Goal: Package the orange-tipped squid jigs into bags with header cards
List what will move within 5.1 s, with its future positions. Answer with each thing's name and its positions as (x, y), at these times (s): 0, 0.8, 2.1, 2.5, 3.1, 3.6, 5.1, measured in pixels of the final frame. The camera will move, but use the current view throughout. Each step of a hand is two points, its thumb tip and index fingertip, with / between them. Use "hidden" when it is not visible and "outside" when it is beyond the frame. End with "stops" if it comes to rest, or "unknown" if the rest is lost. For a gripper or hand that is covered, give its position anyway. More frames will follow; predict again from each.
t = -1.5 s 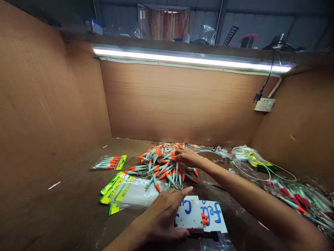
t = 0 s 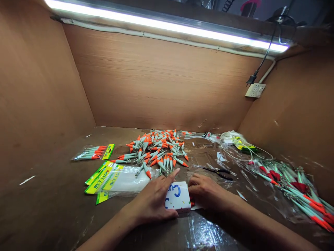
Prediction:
white cardboard sleeve with blue lettering: (181, 196) (186, 193) (187, 197) (188, 196) (191, 196) (189, 192) (205, 195)
orange-tipped squid jig: hidden (201, 174) (192, 191) (193, 191) (197, 189) (194, 187) hidden
orange-tipped squid jig: hidden hidden (179, 135) (194, 149) (201, 183) (195, 181) hidden
left hand: (175, 216)/(179, 170) (174, 212)/(180, 174) (178, 220)/(180, 175) (175, 218)/(180, 174) (176, 211)/(181, 172) (177, 208)/(180, 171) (124, 182)/(119, 184)
right hand: (192, 199)/(191, 200) (206, 177)/(206, 177) (178, 137)/(180, 139) (198, 152)/(196, 152) (209, 185)/(207, 185) (199, 183)/(197, 183) (206, 217)/(190, 194)

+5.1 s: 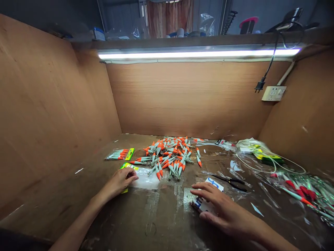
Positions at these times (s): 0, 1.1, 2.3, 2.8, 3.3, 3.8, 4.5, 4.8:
white cardboard sleeve with blue lettering: (207, 196) (205, 202) (240, 213) (218, 205) (206, 201) (204, 206) (210, 203) (209, 201)
clear bag with yellow header card: (143, 178) (172, 186) (175, 191) (174, 200) (173, 199) (174, 199) stops
orange-tipped squid jig: hidden hidden hidden (213, 198) (201, 194) (197, 199) (203, 198) (201, 196)
orange-tipped squid jig: hidden hidden hidden (213, 209) (202, 205) (199, 209) (205, 208) (204, 205)
orange-tipped squid jig: hidden hidden hidden (213, 214) (202, 210) (199, 215) (205, 214) (204, 210)
left hand: (140, 177)/(137, 179) (186, 176)/(183, 177) (182, 181)/(172, 187) (187, 191)/(186, 191) (189, 196)/(192, 182) (187, 193)/(192, 194) (194, 208)/(202, 205) (195, 210)/(200, 207)
right hand: (206, 215)/(193, 193) (193, 181)/(198, 185) (242, 228)/(243, 202) (231, 221)/(217, 188) (221, 218)/(204, 183) (218, 222)/(204, 184) (223, 219)/(204, 186) (221, 216)/(203, 183)

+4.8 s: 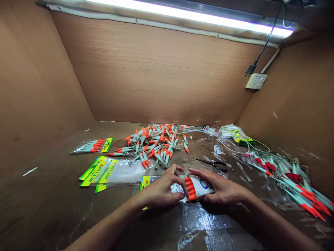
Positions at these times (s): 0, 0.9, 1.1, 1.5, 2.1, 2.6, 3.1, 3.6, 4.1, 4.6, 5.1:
white cardboard sleeve with blue lettering: (197, 188) (191, 186) (190, 180) (168, 144) (162, 146) (173, 162) (203, 128) (219, 145) stops
clear bag with yellow header card: (163, 190) (163, 187) (162, 187) (168, 175) (173, 179) (177, 191) (175, 188) (180, 193) (182, 191) (186, 185) (187, 188)
left hand: (184, 199)/(189, 195) (191, 212)/(187, 168) (194, 201)/(193, 169) (178, 162)/(177, 142) (169, 159)/(178, 141) (166, 168)/(186, 159) (166, 162)/(184, 150) (167, 154)/(186, 150) (183, 178)/(182, 162) (186, 198)/(188, 180) (187, 200)/(187, 181)
right hand: (208, 200)/(191, 171) (196, 206)/(187, 190) (191, 198)/(182, 168) (203, 156)/(205, 137) (201, 153)/(200, 138) (176, 150)/(172, 138) (213, 121)/(213, 113) (184, 159)/(177, 153) (202, 175)/(198, 171) (202, 181)/(199, 181) (202, 180)/(200, 182)

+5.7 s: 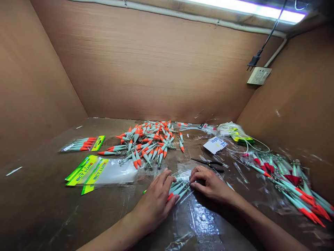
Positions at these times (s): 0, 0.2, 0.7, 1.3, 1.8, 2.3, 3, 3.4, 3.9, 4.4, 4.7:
clear bag with yellow header card: (177, 190) (177, 190) (170, 197) (172, 181) (168, 176) (168, 179) (171, 179) (172, 184) (171, 186) (172, 189) (171, 193)
left hand: (176, 196)/(177, 185) (176, 196)/(178, 186) (169, 190)/(165, 183) (177, 173)/(172, 172) (169, 168)/(162, 170) (174, 172)/(173, 170) (179, 180)/(177, 175) (180, 184)/(177, 183) (181, 183)/(178, 179) (181, 184)/(177, 184) (183, 188)/(177, 184)
right hand: (192, 184)/(191, 186) (192, 182)/(189, 185) (190, 195)/(184, 188) (199, 166)/(196, 155) (174, 174)/(172, 171) (174, 176)/(174, 175) (177, 173)/(181, 176) (191, 163)/(188, 154) (189, 166)/(184, 165) (188, 169)/(183, 168) (188, 171)/(188, 174)

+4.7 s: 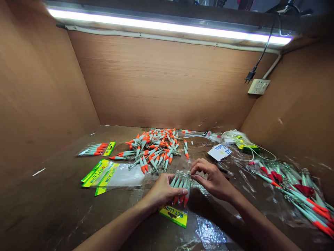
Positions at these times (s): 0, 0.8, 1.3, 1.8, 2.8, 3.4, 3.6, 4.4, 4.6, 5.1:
left hand: (189, 192)/(184, 189) (186, 193)/(183, 192) (187, 193)/(184, 191) (187, 194)/(183, 192) (187, 192)/(184, 188) (187, 193)/(183, 173) (187, 194)/(187, 183) (188, 192)/(187, 193) (184, 174)/(188, 177) (176, 168)/(180, 173)
right hand: (193, 175)/(193, 178) (193, 177)/(194, 180) (194, 175)/(195, 177) (191, 177)/(193, 181) (192, 177)/(194, 181) (191, 178)/(190, 179) (191, 177)/(190, 179) (195, 163)/(194, 169) (192, 164)/(192, 171) (179, 167)/(174, 168)

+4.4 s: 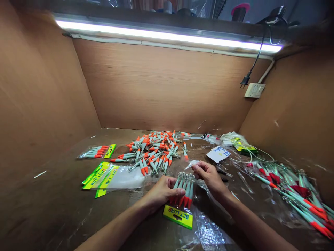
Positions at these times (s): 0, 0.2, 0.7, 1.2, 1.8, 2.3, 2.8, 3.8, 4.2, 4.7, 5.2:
clear bag with yellow header card: (182, 197) (182, 196) (179, 202) (170, 183) (178, 193) (180, 188) (178, 191) (176, 201) (172, 208) (172, 217) (172, 219)
left hand: (187, 193)/(186, 194) (183, 175)/(187, 178) (176, 170)/(180, 174) (166, 162)/(171, 157) (171, 165)/(176, 161) (181, 180)/(177, 184) (182, 181)/(179, 185) (178, 175)/(179, 177) (175, 180)/(172, 178) (172, 203)/(172, 186) (171, 204)/(173, 191)
right hand: (194, 165)/(194, 171) (192, 165)/(191, 172) (178, 169)/(174, 169) (202, 137)/(201, 141) (187, 166)/(183, 164) (189, 164)/(188, 168) (188, 166)/(186, 167) (183, 172)/(184, 175) (181, 178)/(181, 181) (179, 187)/(178, 188) (185, 199)/(177, 205)

